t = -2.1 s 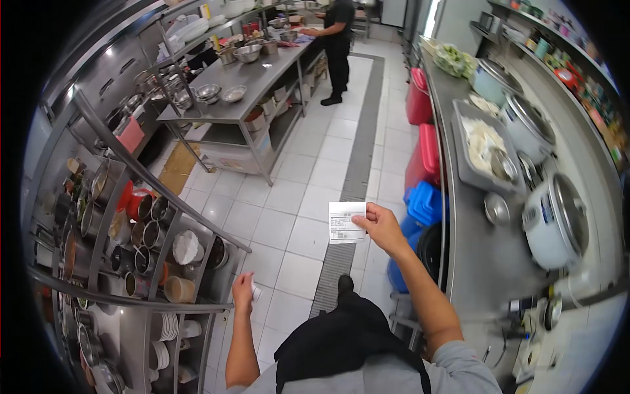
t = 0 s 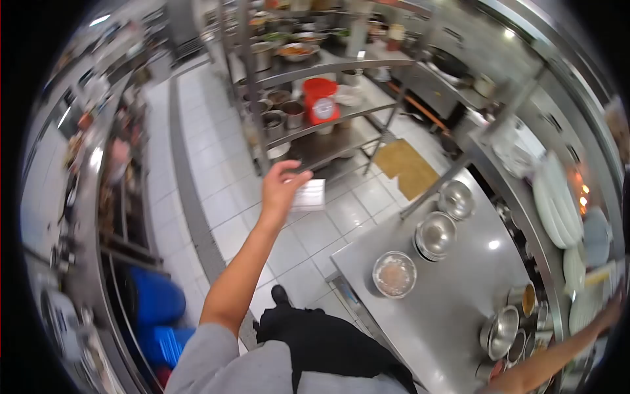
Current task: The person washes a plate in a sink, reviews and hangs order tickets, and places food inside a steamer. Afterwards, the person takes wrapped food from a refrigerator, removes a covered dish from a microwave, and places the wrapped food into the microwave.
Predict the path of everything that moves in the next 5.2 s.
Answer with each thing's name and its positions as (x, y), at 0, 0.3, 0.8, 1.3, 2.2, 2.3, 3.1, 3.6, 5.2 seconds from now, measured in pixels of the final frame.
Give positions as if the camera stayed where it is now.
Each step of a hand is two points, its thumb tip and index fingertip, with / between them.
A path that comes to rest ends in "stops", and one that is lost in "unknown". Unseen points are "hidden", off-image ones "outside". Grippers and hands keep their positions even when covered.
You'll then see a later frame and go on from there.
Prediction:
white printed order ticket: (308, 194) (304, 197) (256, 181) (179, 151) (176, 85) (186, 80) (191, 46) (194, 34) outside
left hand: (309, 175)/(298, 165) (305, 172)/(296, 168) (248, 159)/(247, 160) (151, 151)/(154, 152) (159, 196)/(160, 197) (157, 172)/(158, 174) unknown

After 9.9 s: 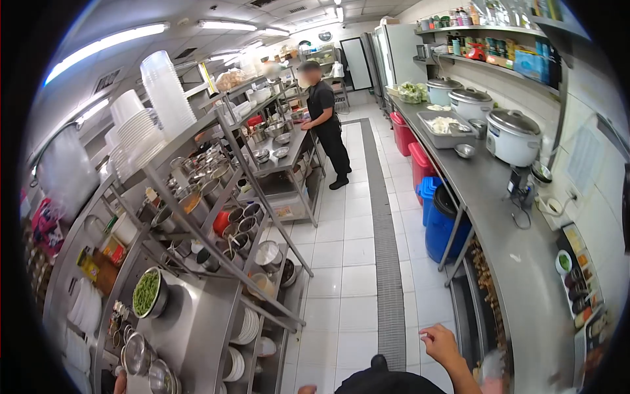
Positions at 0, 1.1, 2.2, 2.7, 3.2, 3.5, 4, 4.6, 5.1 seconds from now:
white printed order ticket: hidden hidden (253, 86) (251, 96) (248, 110) (255, 138) (304, 231) outside outside
left hand: (317, 371)/(315, 376) (307, 243)/(308, 249) unknown
right hand: (423, 330)/(420, 326) (335, 156)/(334, 156) unknown

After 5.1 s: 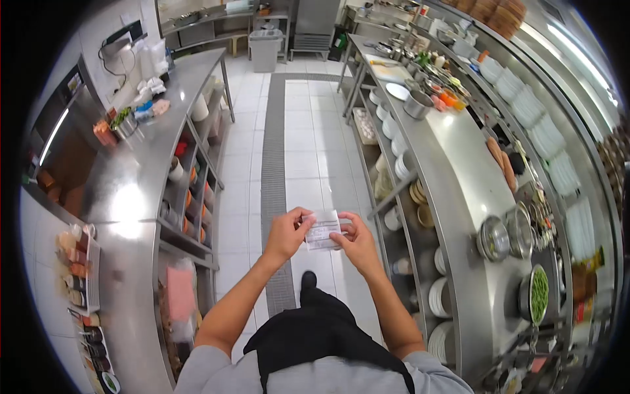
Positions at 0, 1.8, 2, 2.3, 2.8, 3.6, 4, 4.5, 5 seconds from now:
white printed order ticket: (323, 230) hidden (458, 21) stops
kitchen knife with yellow handle: (384, 64) (384, 64) (384, 64) (384, 64) (394, 68) (400, 65) (399, 71) stops

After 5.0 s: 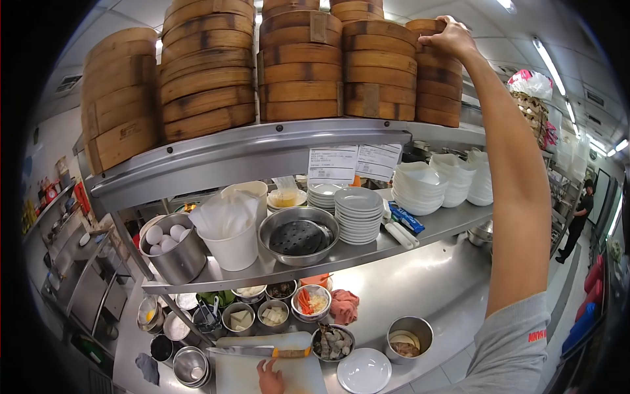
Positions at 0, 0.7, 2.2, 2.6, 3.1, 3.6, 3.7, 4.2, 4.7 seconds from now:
small round bamboo steamer basket: hidden hidden (251, 390) (251, 390) (249, 389) (250, 387) (252, 385) (244, 386) (235, 386)
small white dish: (358, 199) (358, 199) (358, 199) (358, 199) (367, 192) (262, 379) (258, 390) (242, 385) (234, 384)
left hand: (279, 373)/(275, 364) (272, 391)/(273, 386) outside outside outside outside outside/(242, 393) outside/(250, 393) outside/(242, 392)
right hand: (421, 38)/(441, 18) (236, 26)/outside outside (352, 233)/(357, 216) (382, 188)/(379, 179) (287, 380)/(279, 378) outside (400, 341)/(398, 333) (398, 352)/(399, 342)

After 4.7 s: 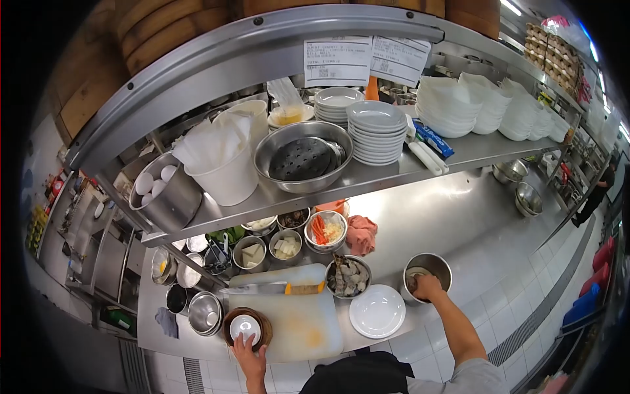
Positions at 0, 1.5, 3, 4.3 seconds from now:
small white dish: (245, 329) (229, 335) stops
small plastic bag of marinated meat: (415, 283) (187, 386) (239, 328) (236, 339)
black-handled scissors: hidden hidden (307, 341) (266, 333)
left hand: (263, 349)/(253, 337) (179, 389)/(180, 390) (236, 339)/(230, 335) (247, 364)/(246, 365)
right hand: (415, 292)/(417, 280) (217, 370)/(211, 357) (316, 351)/(320, 338) (263, 334)/(256, 332)

